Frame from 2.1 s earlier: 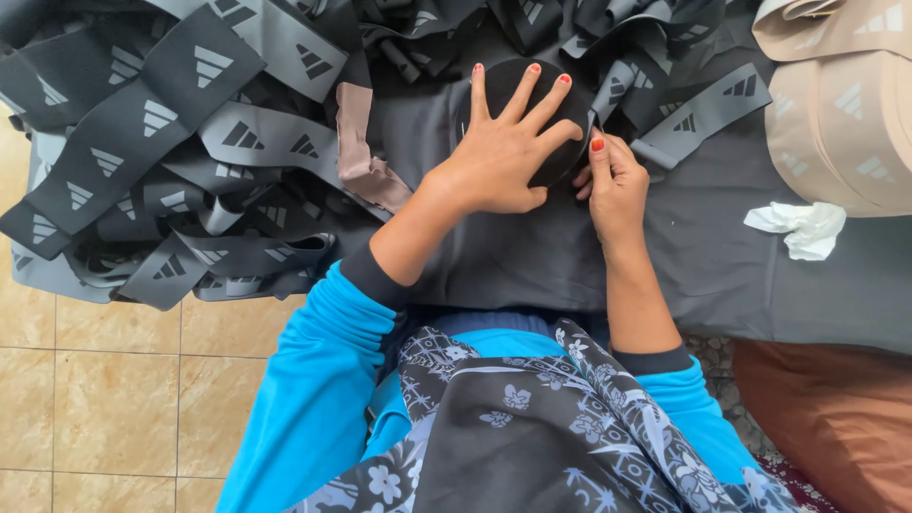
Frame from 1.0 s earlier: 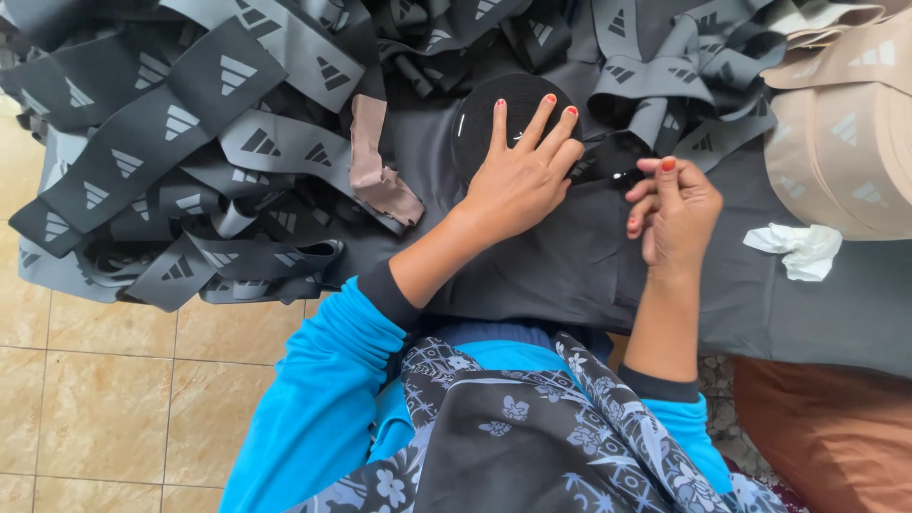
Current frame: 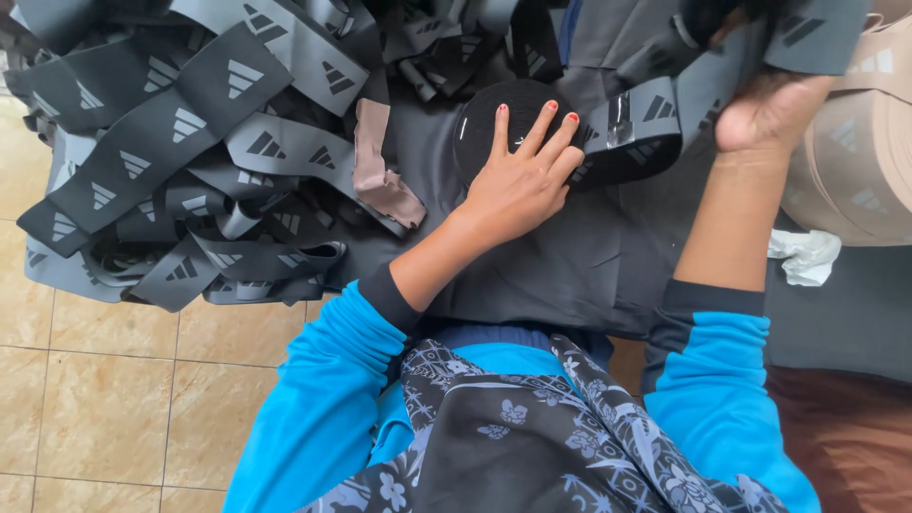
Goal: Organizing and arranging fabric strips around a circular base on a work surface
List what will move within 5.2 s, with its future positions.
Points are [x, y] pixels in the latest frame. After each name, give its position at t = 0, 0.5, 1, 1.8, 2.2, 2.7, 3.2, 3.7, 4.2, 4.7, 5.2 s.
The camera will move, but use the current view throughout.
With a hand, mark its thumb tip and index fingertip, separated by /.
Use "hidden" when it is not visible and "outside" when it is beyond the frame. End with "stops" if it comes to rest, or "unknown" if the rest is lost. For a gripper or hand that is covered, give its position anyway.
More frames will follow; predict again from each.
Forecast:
long grey and black logo strip: [720, 78] [680, 99] [666, 83] [697, 65] [640, 73] [674, 66] [668, 47] [762, 50] [669, 69] [683, 28] [788, 60]
right hand: [831, 37]/outside [778, 108]/[786, 50] [660, 107]/[662, 89] [715, 96]/[768, 56] [629, 132]/[642, 31] [608, 122]/[613, 61] [670, 86]/[673, 45] [825, 52]/[867, 26] [659, 95]/[684, 73] [681, 62]/[705, 38] outside

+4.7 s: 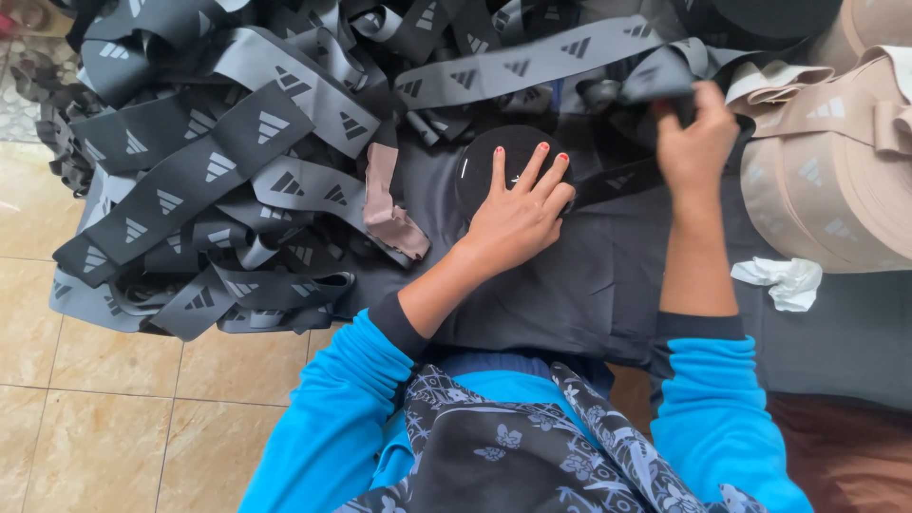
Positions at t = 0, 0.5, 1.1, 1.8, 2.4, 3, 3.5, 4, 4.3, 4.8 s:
long grey and black logo strip: [663, 78] [758, 106] [694, 93] [698, 83] [680, 107] [678, 111] [683, 118] [686, 118] [684, 120] [673, 125]
left hand: [555, 214]/[556, 193] [553, 216]/[556, 194] [556, 217]/[558, 193] [550, 232]/[555, 206] [548, 233]/[560, 207] [551, 230]/[573, 209] [551, 230]/[581, 196] [547, 239]/[584, 172] [524, 190]/[505, 134] [539, 204]/[536, 135]
right hand: [663, 108]/[683, 87] [899, 77]/[866, 48] [616, 156]/[618, 114] [777, 34]/outside [591, 234]/[590, 178] [593, 166]/[587, 154] [580, 230]/[595, 211] [561, 230]/[585, 196] [566, 226]/[582, 190] [580, 199]/[584, 172]

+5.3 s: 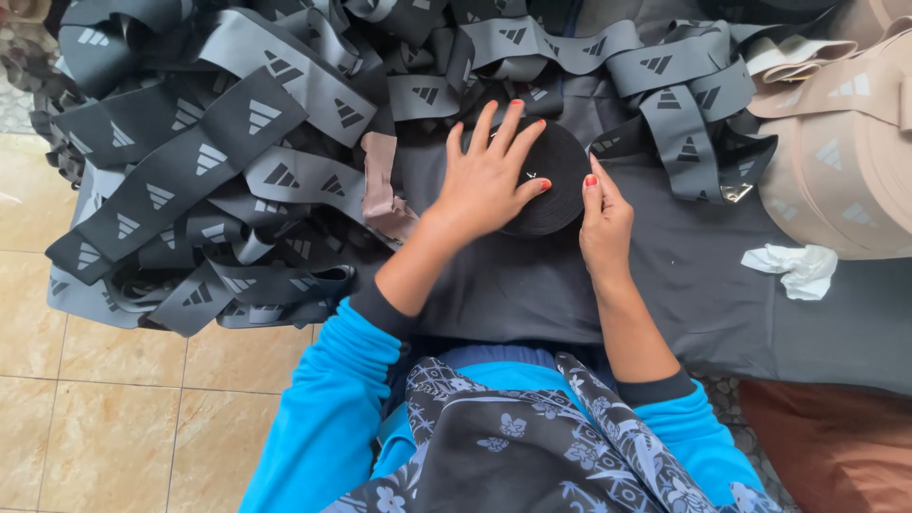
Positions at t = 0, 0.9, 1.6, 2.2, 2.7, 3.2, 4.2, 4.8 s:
black roll of elastic band: [529, 177] [536, 181] [534, 173] [546, 176] [554, 181] [542, 199] [521, 194] [510, 188]
long grey and black logo strip: [670, 103] [655, 110] [654, 102] [656, 95] [656, 95] [656, 95] [733, 105] [699, 113]
left hand: [541, 185]/[537, 125] [553, 211]/[569, 153] [578, 221]/[565, 145] [583, 188]/[582, 119] [518, 140]/[543, 102] [503, 142]/[521, 140] [567, 176]/[540, 141] [553, 168]/[533, 140]
right hand: [590, 178]/[589, 154] [592, 176]/[589, 153] [623, 173]/[596, 158] [605, 211]/[603, 136] [561, 190]/[601, 132] [540, 174]/[566, 129] [812, 127]/[811, 89] [574, 168]/[571, 138]

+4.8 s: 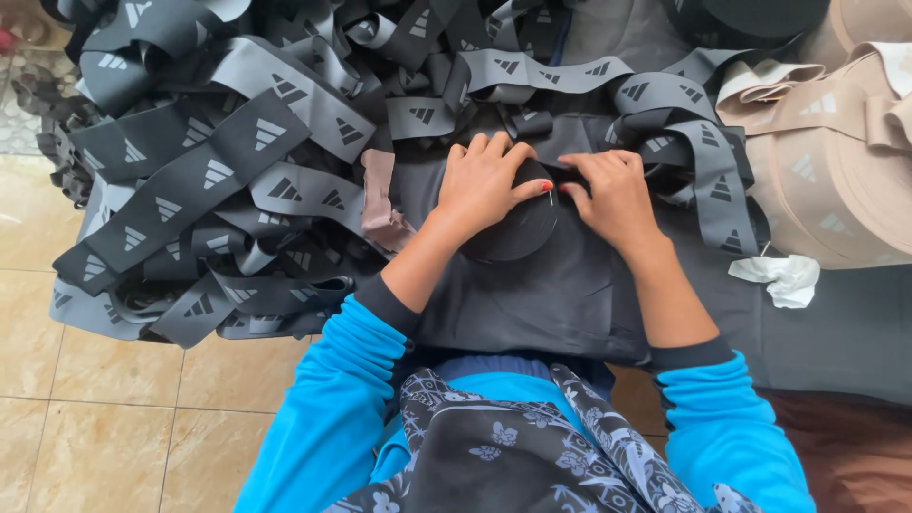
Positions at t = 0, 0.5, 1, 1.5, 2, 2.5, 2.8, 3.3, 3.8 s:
black roll of elastic band: [506, 205] [501, 207] [504, 208] [506, 205] [506, 210] [508, 209] [507, 208] [521, 212] [541, 216]
long grey and black logo strip: [681, 135] [667, 137] [659, 140] [664, 159] [666, 166] [660, 175] [660, 175] [651, 164] [651, 164]
left hand: [547, 186]/[527, 161] [541, 184]/[535, 148] [545, 185]/[543, 156] [541, 175]/[527, 154] [540, 177]/[523, 161] [540, 175]/[539, 157] [542, 173]/[546, 166] [545, 167]/[535, 159] [537, 167]/[527, 165]
right hand: [567, 187]/[563, 158] [585, 200]/[588, 187] [582, 214]/[586, 199] [644, 224]/[661, 204] [572, 233]/[573, 167] [567, 220]/[556, 196] [577, 224]/[566, 206] [555, 258]/[575, 226] [557, 243]/[594, 213]

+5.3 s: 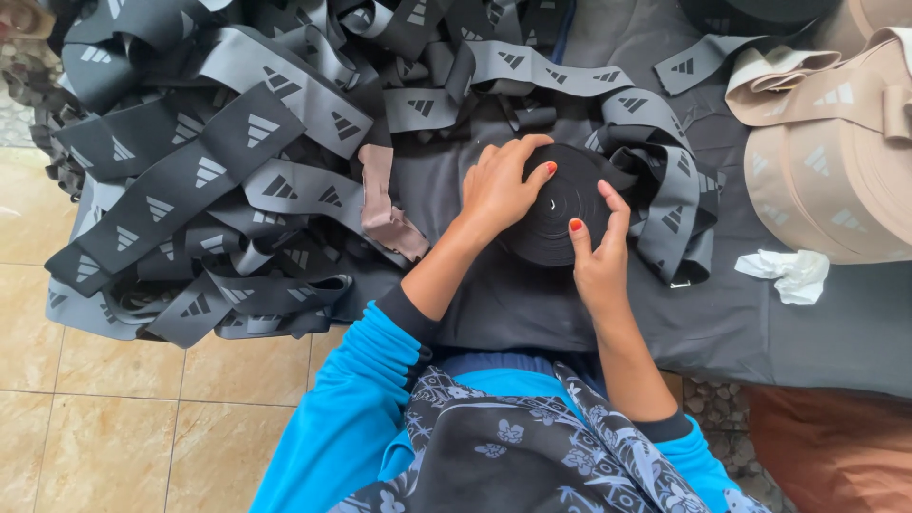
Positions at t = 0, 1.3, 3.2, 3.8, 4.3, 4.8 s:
left hand: [547, 169]/[545, 144] [552, 177]/[590, 157] [605, 218]/[585, 160] [610, 217]/[586, 160] [609, 214]/[585, 159] [604, 207]/[573, 152]
right hand: [573, 219]/[600, 185] [566, 211]/[584, 195] [722, 456]/[721, 470] [699, 503]/outside unknown

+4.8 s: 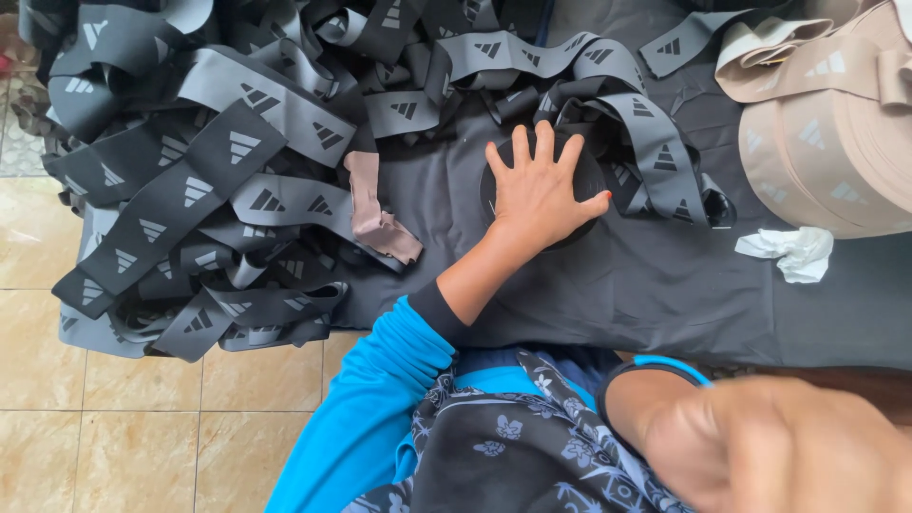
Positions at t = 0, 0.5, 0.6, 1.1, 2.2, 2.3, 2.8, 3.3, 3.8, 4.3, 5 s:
long grey and black logo strip: [638, 117] [638, 117] [638, 117] [638, 117] [657, 45] [659, 52] [650, 62] [652, 61] [677, 44] stops
left hand: [604, 195]/[569, 140] [599, 196]/[567, 130] [600, 197]/[566, 132] [585, 175]/[564, 132] [536, 183]/[529, 133] [535, 184]/[529, 134] [537, 184]/[531, 134] [539, 181]/[534, 135] [544, 179]/[537, 130] stops
right hand: [831, 501]/outside [627, 225]/[610, 199] [591, 227]/[608, 197] [570, 218]/[608, 183] [703, 50]/[711, 55] [689, 64]/[683, 81] [604, 105]/[592, 90] [687, 94]/[667, 71] [659, 89]/[625, 49] [711, 62]/[646, 10] [695, 93]/[625, 90]

